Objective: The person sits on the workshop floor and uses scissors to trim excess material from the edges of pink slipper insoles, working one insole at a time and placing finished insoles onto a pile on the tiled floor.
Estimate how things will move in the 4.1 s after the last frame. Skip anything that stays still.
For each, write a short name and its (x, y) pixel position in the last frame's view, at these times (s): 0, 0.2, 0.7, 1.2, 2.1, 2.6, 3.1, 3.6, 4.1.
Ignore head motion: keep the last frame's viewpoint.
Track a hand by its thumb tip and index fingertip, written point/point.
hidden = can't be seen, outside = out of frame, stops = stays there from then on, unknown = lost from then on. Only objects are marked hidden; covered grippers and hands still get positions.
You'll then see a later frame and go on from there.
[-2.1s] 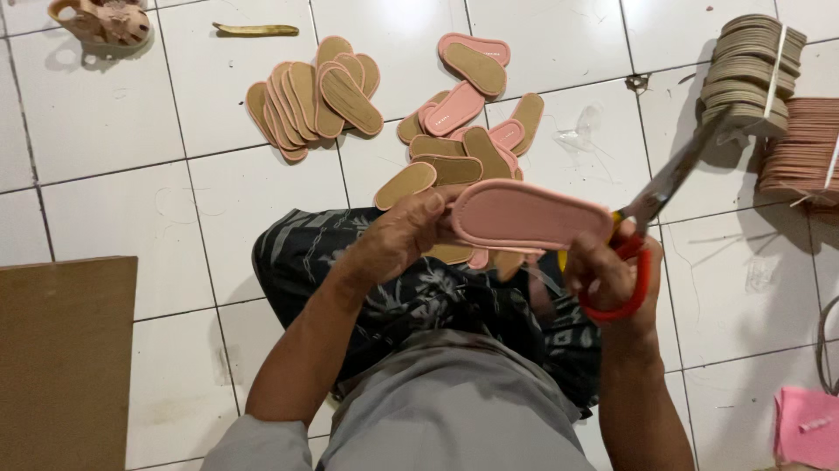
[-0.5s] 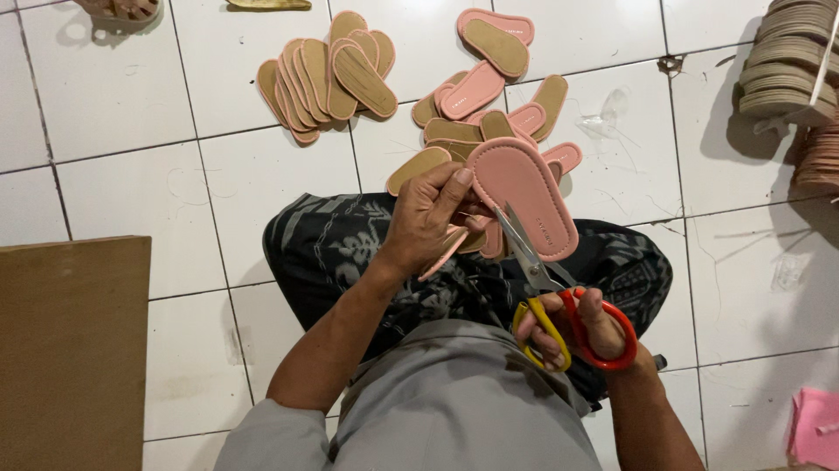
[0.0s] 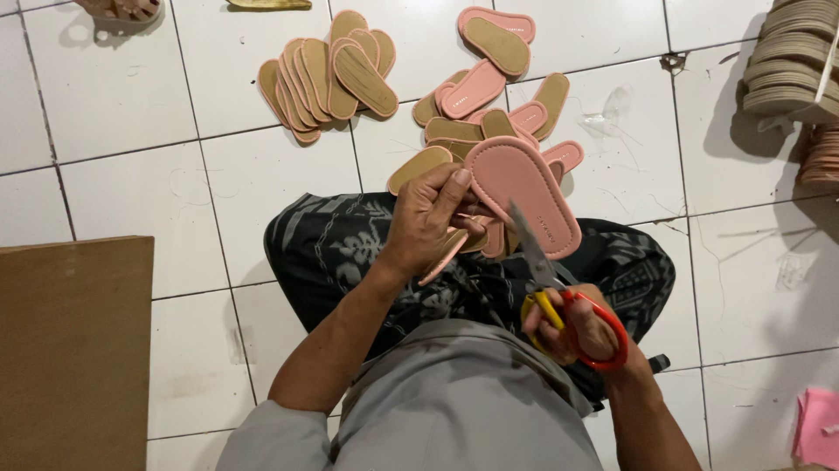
scissors with red and yellow handles: (547, 277) (538, 282) (533, 270) (616, 218) (566, 282) (584, 257) (620, 184) (480, 217) (633, 169)
pink insole with tan underside: (523, 198) (524, 199) (528, 203) (525, 204) (501, 205) (505, 212) (535, 156) (350, 88) (350, 88)
pink insole with tan underside: (444, 258) (446, 260) (447, 264) (465, 265) (436, 268) (434, 275) (431, 276) (469, 230) (532, 209)
left hand: (463, 171)/(484, 191) (466, 174)/(487, 190) (470, 177)/(488, 197) (488, 215)/(499, 196) (483, 195)/(487, 203) (482, 205)/(486, 212) (453, 206)/(466, 202) (459, 162)/(469, 164) (490, 209)/(505, 187)
right hand: (591, 294)/(531, 329) (587, 301)/(527, 331) (595, 280)/(531, 330) (566, 247)/(563, 258) (601, 312)/(540, 314) (614, 280)/(570, 301) (563, 209)/(554, 209) (449, 263)/(478, 232) (592, 202)/(581, 197)

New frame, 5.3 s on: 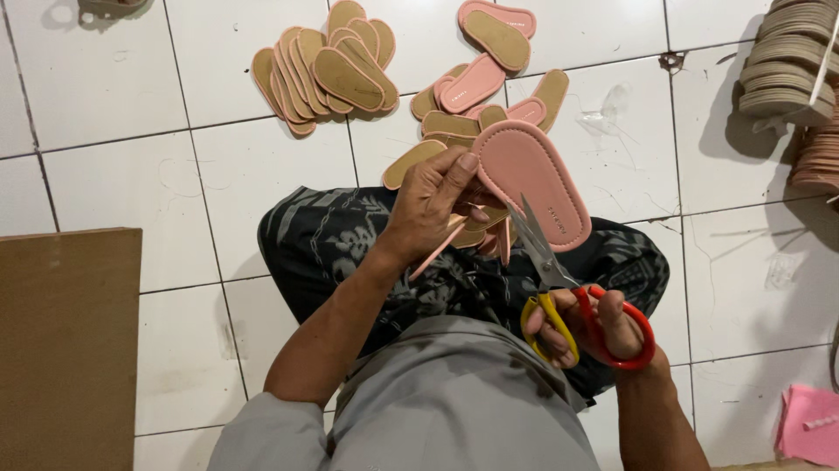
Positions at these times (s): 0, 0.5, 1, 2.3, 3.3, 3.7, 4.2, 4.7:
scissors with red and yellow handles: (551, 271) (549, 269) (549, 281) (620, 205) (547, 258) (608, 221) (659, 194) (615, 229)
pink insole with tan underside: (531, 184) (534, 190) (531, 187) (531, 210) (513, 201) (520, 209) (554, 165) (522, 229)
pink insole with tan underside: (438, 250) (438, 255) (436, 259) (491, 278) (432, 270) (429, 267) (433, 273) (433, 280)
left hand: (470, 159)/(494, 173) (472, 162)/(494, 183) (470, 161)/(496, 173) (499, 216)/(511, 220) (487, 188)/(488, 196) (478, 191)/(484, 199) (464, 198)/(474, 201) (448, 190)/(461, 200)
right hand: (627, 293)/(533, 328) (626, 290)/(533, 327) (597, 303)/(533, 325) (591, 239)/(581, 265) (588, 277)/(538, 298) (572, 250)/(564, 244) (601, 211)/(594, 211) (574, 256)/(568, 250)

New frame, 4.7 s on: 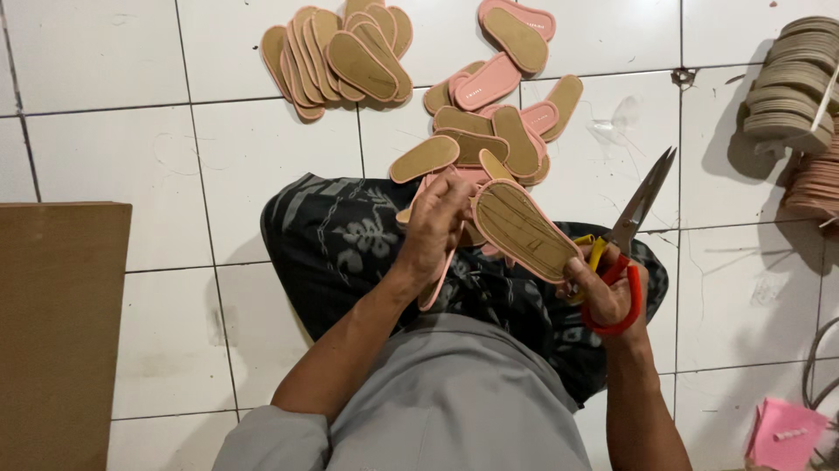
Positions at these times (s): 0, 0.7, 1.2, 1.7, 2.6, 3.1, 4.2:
scissors with red and yellow handles: (620, 238) (599, 137) (535, 224) (625, 208) (691, 183) (547, 270) (542, 273)
pink insole with tan underside: (527, 232) (495, 112) (370, 61) stops
pink insole with tan underside: (437, 277) (452, 263) (495, 227) (523, 226) (558, 174) (540, 181) (543, 186)
pink insole with tan underside: hidden hidden hidden hidden (467, 240) (452, 239) (450, 254)
left hand: (459, 188)/(471, 199) (460, 181)/(464, 188) (487, 142)/(489, 149) (482, 218)/(504, 181) (492, 151)/(525, 159) (482, 155)/(501, 181) (482, 162)/(501, 187)
right hand: (578, 262)/(572, 256) (549, 145)/(540, 159) (489, 260)/(512, 246) (580, 237)/(582, 235) (623, 192)/(618, 191) (612, 299)/(521, 327) (593, 295)/(523, 322)

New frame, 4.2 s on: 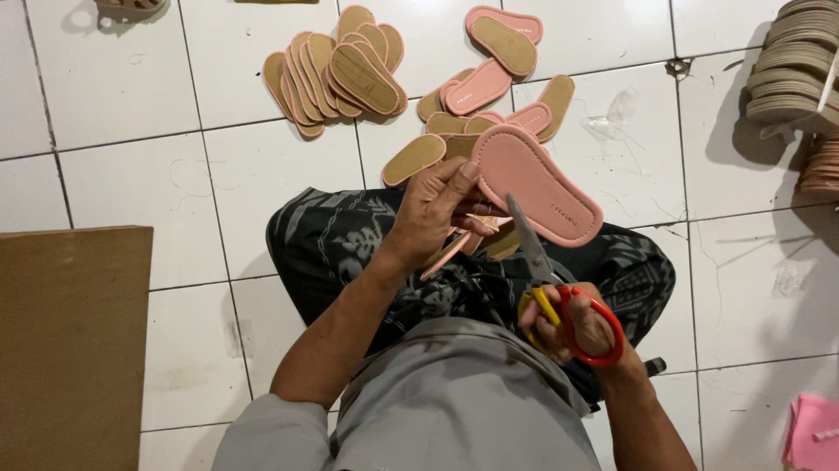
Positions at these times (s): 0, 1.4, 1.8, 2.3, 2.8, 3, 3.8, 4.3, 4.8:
scissors with red and yellow handles: (541, 272) (644, 214) (582, 223) (551, 265) (584, 238) (647, 198) (604, 198) (599, 218) (675, 201)
pink insole with tan underside: (536, 186) (536, 215) (517, 231) (508, 225) (510, 223) (564, 163) (357, 100) stops
pink insole with tan underside: (446, 256) (456, 283) (439, 283) (437, 282) (434, 277) (430, 269) (519, 221) (539, 220) (572, 173)
left hand: (470, 165)/(491, 188) (498, 236)/(504, 234) (498, 228)/(510, 220) (495, 207)/(490, 214) (484, 202)/(488, 213) (453, 196)/(464, 195) (470, 175)/(484, 170) (491, 218)/(500, 207) (494, 167)/(528, 178)
right hand: (591, 291)/(527, 322) (593, 241)/(576, 244) (567, 253)/(553, 282) (598, 290)/(538, 308) (543, 271)/(544, 266) (580, 221)/(582, 217) (550, 227)/(564, 215) (569, 246)/(576, 234) (617, 212)/(606, 212)

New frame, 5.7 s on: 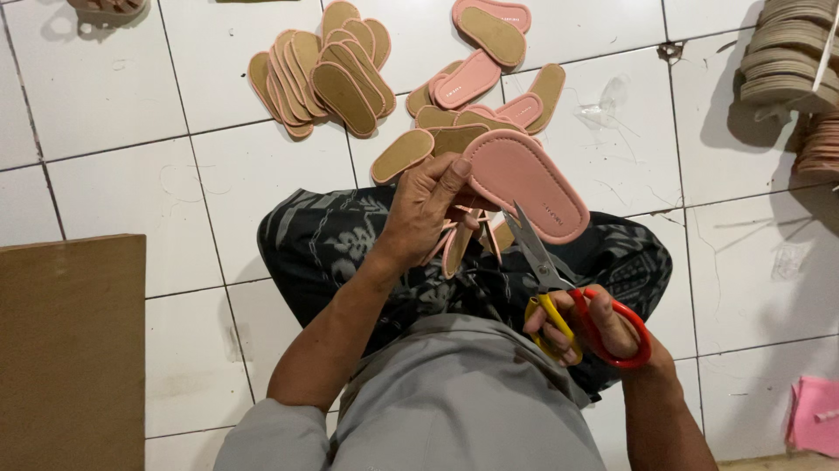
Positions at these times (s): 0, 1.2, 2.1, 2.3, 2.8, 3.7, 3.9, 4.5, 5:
scissors with red and yellow handles: (547, 272) (559, 278) (529, 283) (609, 248) (612, 222) (532, 278) (532, 275) (558, 259) (532, 280)
pink insole with tan underside: (526, 184) (527, 197) (519, 195) (520, 203) (532, 212) (519, 185) stops
left hand: (459, 161)/(483, 184) (459, 170)/(491, 162) (451, 171)/(478, 173) (456, 176)/(486, 172) (490, 224)/(501, 222) (463, 183)/(484, 202) stops
right hand: (609, 289)/(535, 327) (608, 310)/(548, 327) (572, 312)/(531, 333) (582, 276)/(579, 271) (567, 240)/(567, 255) (589, 293)/(511, 329) (594, 287)/(514, 336) (610, 291)/(515, 289) (595, 279)/(527, 342)

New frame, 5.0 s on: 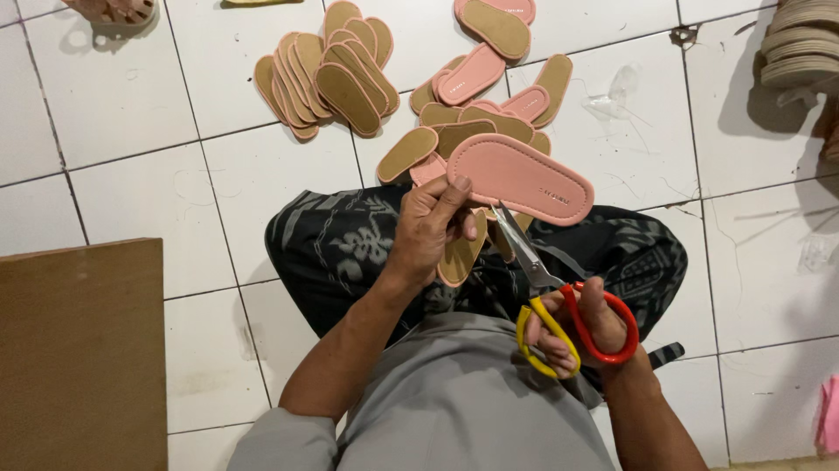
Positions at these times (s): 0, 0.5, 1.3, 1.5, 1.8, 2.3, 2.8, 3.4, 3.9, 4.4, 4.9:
scissors with red and yellow handles: (540, 277) (538, 268) (623, 189) (589, 196) (613, 192) (577, 195) (558, 258) (602, 196) (499, 225) (610, 161) (550, 260)
pink insole with tan underside: (520, 178) (527, 178) (533, 200) (526, 205) (526, 196) (514, 209) (508, 200) (537, 162) (388, 86) stops
pink insole with tan underside: (460, 254) (466, 254) (492, 248) (479, 252) (473, 252) (478, 249) (466, 246) (460, 240) (449, 230) (531, 184) (524, 177)
left hand: (461, 180)/(485, 199) (467, 180)/(489, 200) (504, 215)/(515, 208) (492, 216)/(509, 186) (481, 200)/(502, 161) (490, 201)/(505, 192) (484, 197)/(484, 204) (452, 195)/(462, 190) (433, 165)/(447, 173) (471, 164)/(498, 149) (462, 159)/(494, 164)
right hand: (604, 275)/(535, 340) (601, 272)/(534, 332) (593, 218)/(584, 241) (576, 228)/(572, 252) (581, 222)/(567, 240) (567, 230)/(560, 258) (596, 271)/(552, 304) (563, 212)/(557, 223) (499, 245)/(489, 206) (580, 190)/(593, 172) (604, 265)/(541, 304)

